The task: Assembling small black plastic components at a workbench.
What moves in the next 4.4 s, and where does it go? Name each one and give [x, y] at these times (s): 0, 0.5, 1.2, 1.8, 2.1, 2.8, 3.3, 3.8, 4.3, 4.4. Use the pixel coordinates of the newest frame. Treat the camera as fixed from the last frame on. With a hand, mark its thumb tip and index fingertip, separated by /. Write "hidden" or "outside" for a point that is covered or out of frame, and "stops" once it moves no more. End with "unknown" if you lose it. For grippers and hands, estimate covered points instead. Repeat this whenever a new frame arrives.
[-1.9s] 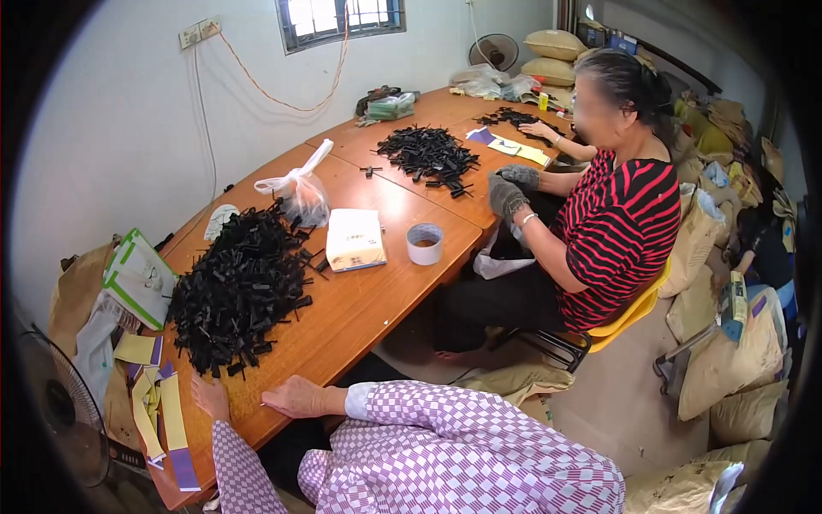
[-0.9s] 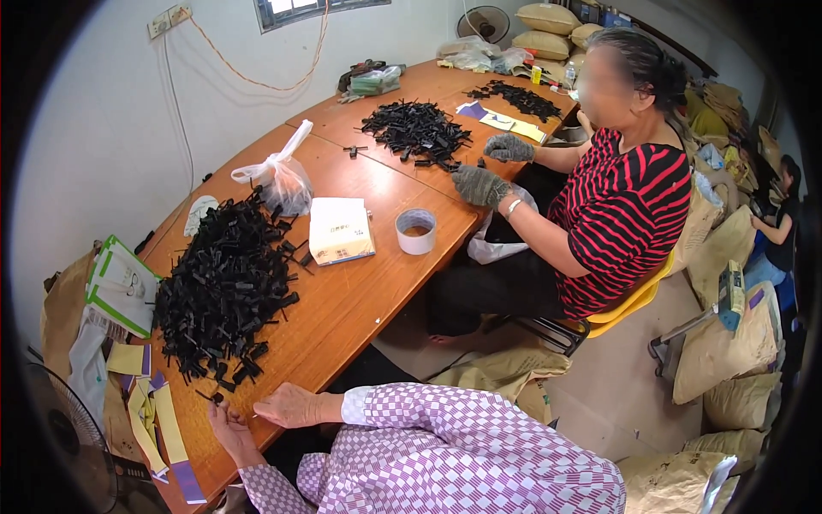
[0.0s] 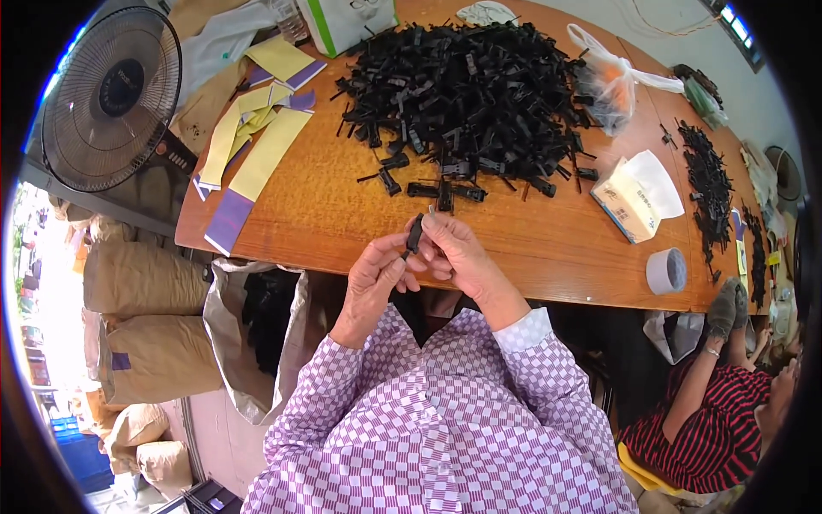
small metal blade tool: [430, 212] [424, 253] hidden hidden hidden [422, 284] [417, 294] [396, 303] [394, 298] hidden
black plastic component: [415, 234] [410, 273] [401, 287] [394, 292] [362, 289] [396, 307] [398, 312] [387, 305] stops
left hand: [399, 260]/[404, 237] [410, 293]/[404, 273] [403, 304]/[401, 277] [391, 297]/[392, 275] [361, 296]/[359, 270] [390, 312]/[395, 285] [407, 322]/[403, 287] [400, 315]/[394, 297] [394, 307]/[386, 292] [395, 303]/[388, 291]
right hand: [430, 216]/[412, 229] [414, 263]/[403, 263] [408, 295]/[399, 280] [403, 291]/[396, 279] [404, 298]/[399, 295] [407, 298]/[405, 295] [399, 309]/[404, 311] [402, 309]/[400, 310] [398, 302]/[396, 302] [401, 296]/[400, 294]

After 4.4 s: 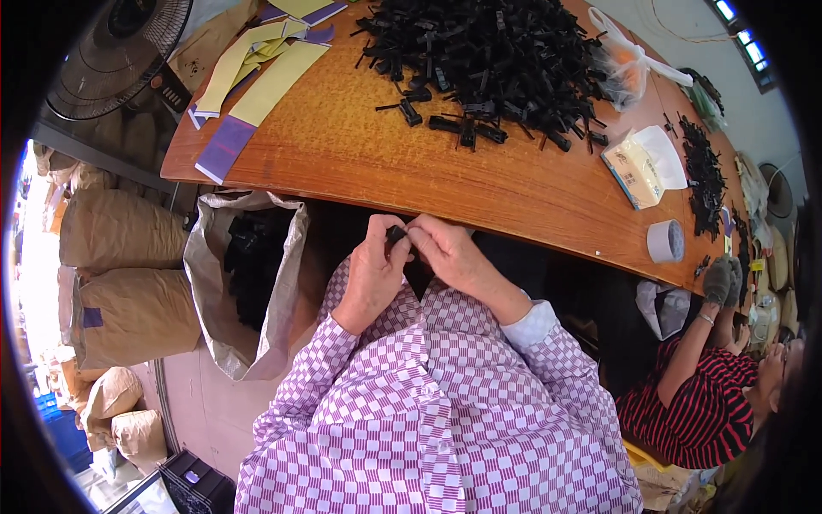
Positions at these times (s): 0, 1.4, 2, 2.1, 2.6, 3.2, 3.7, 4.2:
small metal blade tool: hidden hidden [432, 227] [426, 227] [415, 221] [441, 225] [449, 223] [435, 230]
black plastic component: [394, 236] [395, 258] hidden hidden hidden hidden [391, 272] [392, 281]
black plastic component: [410, 113] [429, 223] [424, 224] [422, 222] [407, 225] [395, 211] [415, 232] [408, 243]
left hand: [405, 239]/[400, 225] [401, 203]/[433, 210] [429, 239]/[428, 211] [426, 240]/[425, 210] [413, 235]/[413, 209] [389, 216]/[388, 191] [406, 231]/[412, 211] [398, 247]/[408, 225]
right hand: [415, 230]/[412, 230] [453, 225]/[442, 207] [438, 230]/[426, 213] [433, 230]/[422, 214] [418, 225]/[409, 209] [429, 230]/[421, 223] [433, 229]/[424, 229] [427, 240]/[421, 230]

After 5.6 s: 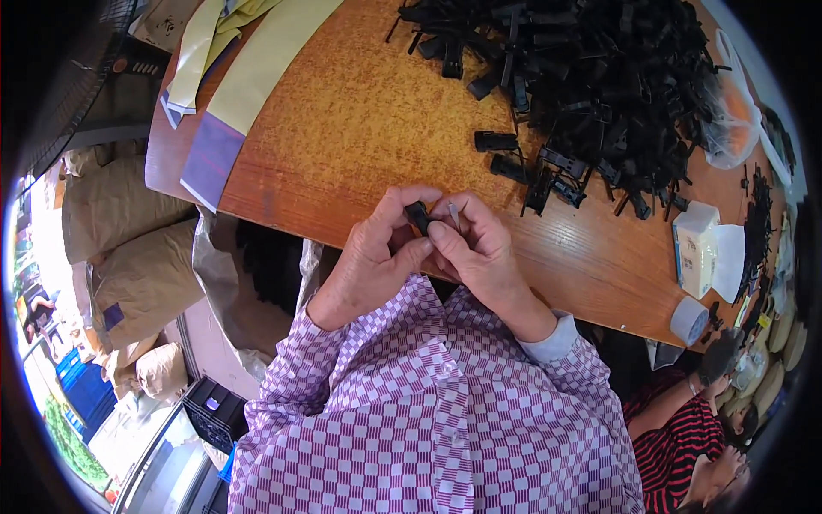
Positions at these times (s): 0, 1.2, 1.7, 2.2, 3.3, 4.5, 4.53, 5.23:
small metal blade tool: [453, 213] [386, 260] [445, 180] [516, 91] [456, 206] [532, 144] [533, 147] [476, 210]
black plastic component: [419, 217] [378, 264] hidden hidden hidden hidden hidden hidden
black plastic component: [495, 141] [495, 141] [484, 140] [497, 131] [443, 202] [496, 169] [499, 178] [454, 215]
left hand: [427, 240]/[431, 193] [382, 275]/[373, 253] [292, 266]/[280, 237] [489, 179]/[482, 82] [454, 211]/[457, 181] [491, 165]/[508, 129] [497, 175]/[515, 139] [453, 225]/[467, 176]
right hand: [432, 227]/[434, 219] [385, 268]/[388, 273] [476, 154]/[494, 134] [495, 105]/[500, 119] [464, 216]/[459, 206] [516, 171]/[496, 146] [514, 179]/[491, 155] [492, 215]/[457, 189]

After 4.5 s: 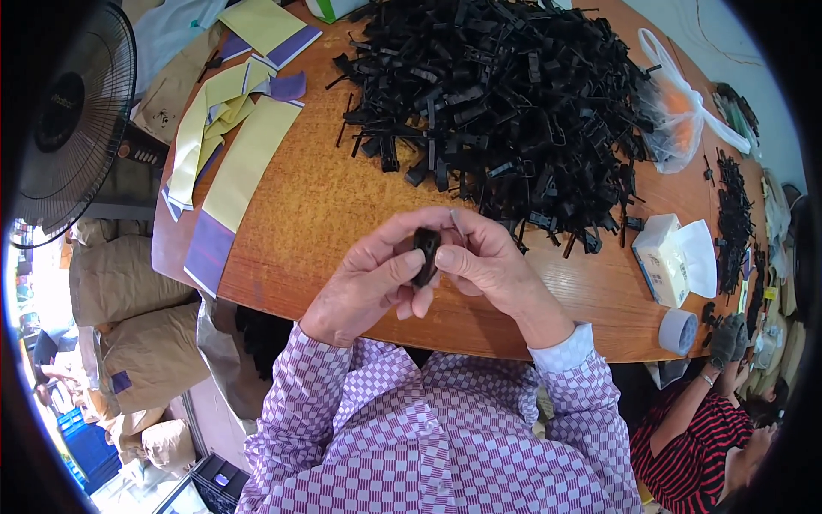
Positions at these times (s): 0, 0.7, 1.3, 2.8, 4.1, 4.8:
small metal blade tool: [456, 221] [418, 283] [392, 264] [395, 262] hidden [417, 222]
black plastic component: [425, 254] [392, 296] [388, 269] [386, 272] hidden hidden
black plastic component: [448, 243] [448, 243] [448, 243] [448, 243] [431, 211] [409, 225]
left hand: [422, 252]/[441, 217] [401, 298]/[403, 257] [387, 275]/[394, 244] [392, 274]/[395, 242] [440, 233]/[434, 194] [407, 233]/[401, 213]
right hand: [441, 253]/[425, 235] [427, 286]/[403, 267] [397, 265]/[384, 242] [398, 267]/[382, 248] [443, 201]/[438, 207] [418, 230]/[419, 233]

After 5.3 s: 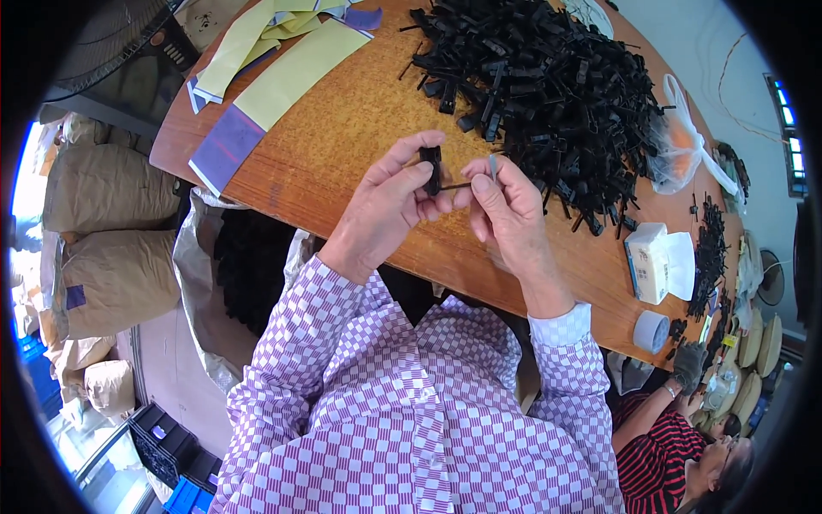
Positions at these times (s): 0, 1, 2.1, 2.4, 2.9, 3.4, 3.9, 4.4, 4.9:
small metal blade tool: [493, 167] [473, 163] [520, 108] [496, 151] [486, 174] [479, 179] [459, 185] [460, 189] [474, 192]
black plastic component: [430, 170] [467, 160] hidden hidden hidden hidden hidden hidden hidden
black plastic component: [492, 126] [492, 126] [476, 119] [450, 174] [447, 174] [448, 179] [449, 184] [452, 192] [430, 193]
left hand: [424, 163]/[440, 141] [465, 172]/[478, 142] [448, 176]/[437, 151] [466, 188]/[441, 132] [463, 189]/[455, 158] [469, 202]/[476, 161] [455, 199]/[459, 169] [451, 207]/[451, 180] [442, 198]/[435, 168]
right hand: [477, 175]/[465, 172] [481, 161]/[460, 156] [507, 117]/[503, 114] [481, 158]/[480, 162] [477, 183]/[477, 184] [466, 189]/[477, 192] [467, 188]/[460, 192] [458, 197]/[455, 204] [468, 209]/[468, 198]

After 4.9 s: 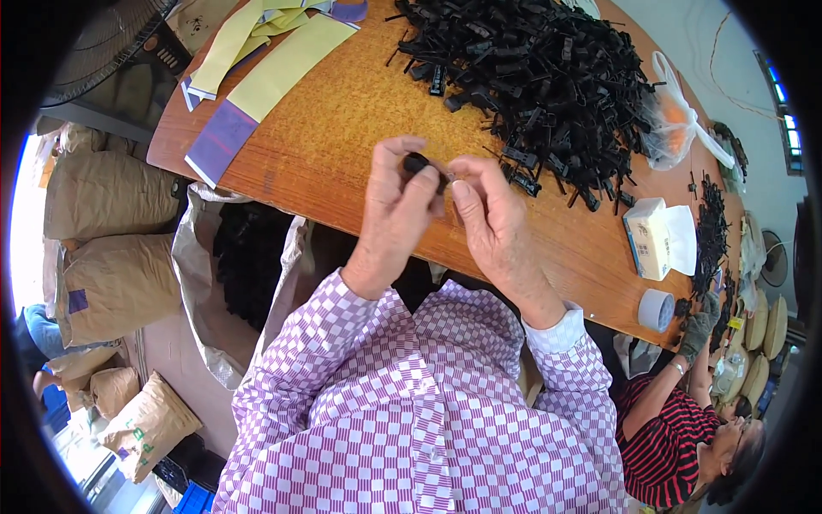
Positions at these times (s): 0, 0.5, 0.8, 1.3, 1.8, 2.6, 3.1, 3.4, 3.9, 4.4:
small metal blade tool: [467, 168] [482, 169] [472, 166] [482, 162] [436, 193] [431, 243] hidden hidden hidden [459, 245]
black plastic component: [423, 170] [429, 175] [447, 188] [453, 190] [429, 190] [425, 241] [314, 219] hidden hidden hidden
black plastic component: hidden hidden hidden hidden [502, 180] [502, 180] [502, 180] [509, 171] [510, 176] [471, 283]
left hand: [435, 174]/[426, 146] [425, 163]/[434, 147] [445, 174]/[465, 160] [456, 183]/[467, 163] [425, 205]/[431, 168] [420, 255]/[434, 221] [318, 235]/[316, 207] [273, 222]/[257, 193] [432, 202]/[434, 179] [466, 256]/[496, 246]
right hand: [461, 182]/[460, 172] [464, 176]/[457, 164] [464, 184]/[448, 167] [460, 180]/[449, 176] [445, 192]/[424, 189] [438, 250]/[418, 227] [449, 227]/[461, 205] [496, 177]/[525, 172] [515, 187]/[524, 178] [491, 275]/[483, 262]

